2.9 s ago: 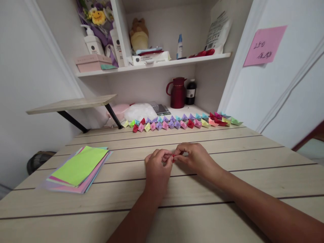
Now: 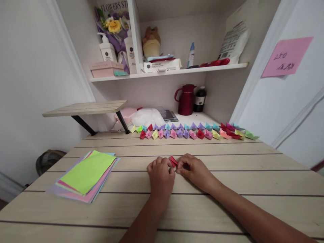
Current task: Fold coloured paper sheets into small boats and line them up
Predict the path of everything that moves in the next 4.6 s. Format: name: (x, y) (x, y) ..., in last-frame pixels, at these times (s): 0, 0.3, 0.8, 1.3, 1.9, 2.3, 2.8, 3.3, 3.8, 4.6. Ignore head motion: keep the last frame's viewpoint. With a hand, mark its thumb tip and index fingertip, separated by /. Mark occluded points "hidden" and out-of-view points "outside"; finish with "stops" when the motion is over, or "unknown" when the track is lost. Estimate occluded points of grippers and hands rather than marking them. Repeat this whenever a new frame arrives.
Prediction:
red folded paper boat: (173, 161) (173, 159) (172, 162) (174, 162) (181, 166) (181, 168) (183, 169) (185, 166) (187, 164) (182, 170)
left hand: (169, 169)/(171, 168) (171, 163)/(172, 168) (170, 165)/(165, 159) (174, 167)/(171, 162) (174, 165)/(176, 164) (176, 166)/(180, 167) (177, 168)/(179, 171) (176, 170)/(179, 174) (167, 165)/(170, 165) (177, 168)/(181, 169)
right hand: (179, 170)/(180, 171) (181, 168)/(179, 168) (179, 164)/(175, 168) (179, 165)/(177, 159) (186, 165)/(183, 167) (186, 165)/(183, 169) (184, 166)/(181, 167) (184, 167)/(183, 168) (193, 161)/(191, 163) (185, 166)/(183, 168)

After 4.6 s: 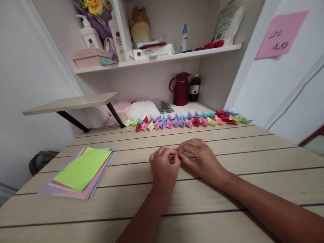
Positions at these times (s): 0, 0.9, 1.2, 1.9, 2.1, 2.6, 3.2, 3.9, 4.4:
left hand: (174, 156)/(178, 157) (170, 153)/(170, 146) (175, 159)/(177, 152) (176, 161)/(180, 161) stops
right hand: (181, 154)/(180, 156) (186, 149)/(185, 151) (185, 152)/(183, 154) (188, 154)/(181, 147) (186, 155)/(180, 148) (185, 159)/(180, 150) (188, 157)/(178, 148) (189, 156)/(178, 148) (189, 156)/(184, 155)

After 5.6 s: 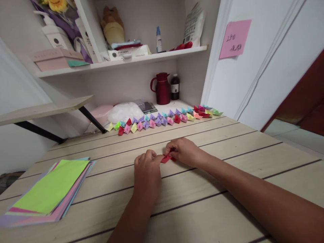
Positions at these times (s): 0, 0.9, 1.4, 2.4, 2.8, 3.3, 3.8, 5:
red folded paper boat: (167, 159) (165, 160) (168, 160) (168, 163) (168, 164) (169, 165) (170, 165) (162, 157)
left hand: (156, 163)/(165, 160) (158, 164)/(163, 160) (158, 162)/(167, 160) (166, 164)/(166, 160) (161, 166)/(164, 162) (165, 164)/(165, 157) (163, 171)/(168, 170) (158, 162)/(160, 162)
right hand: (173, 155)/(167, 156) (171, 159)/(163, 158) (173, 156)/(168, 159) (173, 158)/(168, 160) (174, 161)/(168, 162) (175, 163)/(170, 166) (175, 160)/(170, 163) (167, 161)/(166, 159)

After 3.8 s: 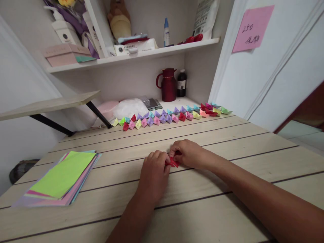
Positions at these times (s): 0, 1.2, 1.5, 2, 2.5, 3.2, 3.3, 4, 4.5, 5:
red folded paper boat: (173, 162) (165, 154) (165, 154) (166, 155) (166, 158) (162, 149) (162, 150) (162, 151) (159, 148) (163, 154)
left hand: (166, 167)/(170, 166) (161, 158)/(163, 159) (160, 157)/(163, 157) (160, 154)/(159, 149) (167, 158)/(168, 159) (162, 149)/(166, 151) (162, 149)/(165, 152) (162, 147)/(165, 155) (160, 146)/(164, 156) (161, 160)/(162, 157)
right hand: (178, 158)/(173, 160) (170, 158)/(169, 156) (168, 156)/(169, 158) (168, 152)/(167, 145) (166, 157)/(163, 148) (160, 150)/(161, 160) (161, 150)/(163, 161) (163, 142)/(165, 162) (157, 158)/(163, 167) (175, 148)/(169, 140)

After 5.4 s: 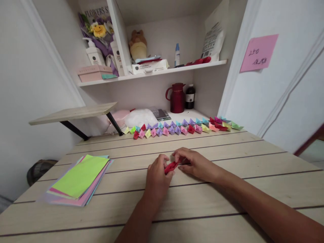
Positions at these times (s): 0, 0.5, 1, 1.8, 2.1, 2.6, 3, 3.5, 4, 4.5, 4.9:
red folded paper boat: (171, 167) (174, 165) (177, 170) (175, 167) (177, 167) (178, 166) (180, 169) (153, 147) (123, 140) (127, 138) (128, 137)
left hand: (172, 173)/(170, 163) (166, 176)/(172, 171) (174, 176)/(175, 181) (172, 177)/(172, 170) (173, 180)/(175, 174) (174, 180)/(176, 178) (176, 179)/(177, 180) (151, 157)/(153, 158) (123, 146)/(126, 145) (125, 142)/(128, 141) (127, 143)/(129, 141)
right hand: (183, 168)/(178, 164) (183, 164)/(182, 166) (184, 166)/(182, 168) (186, 167)/(176, 157) (189, 160)/(177, 151) (189, 161)/(177, 155) (191, 164)/(178, 160) (182, 157)/(177, 153) (177, 157)/(174, 157) stops

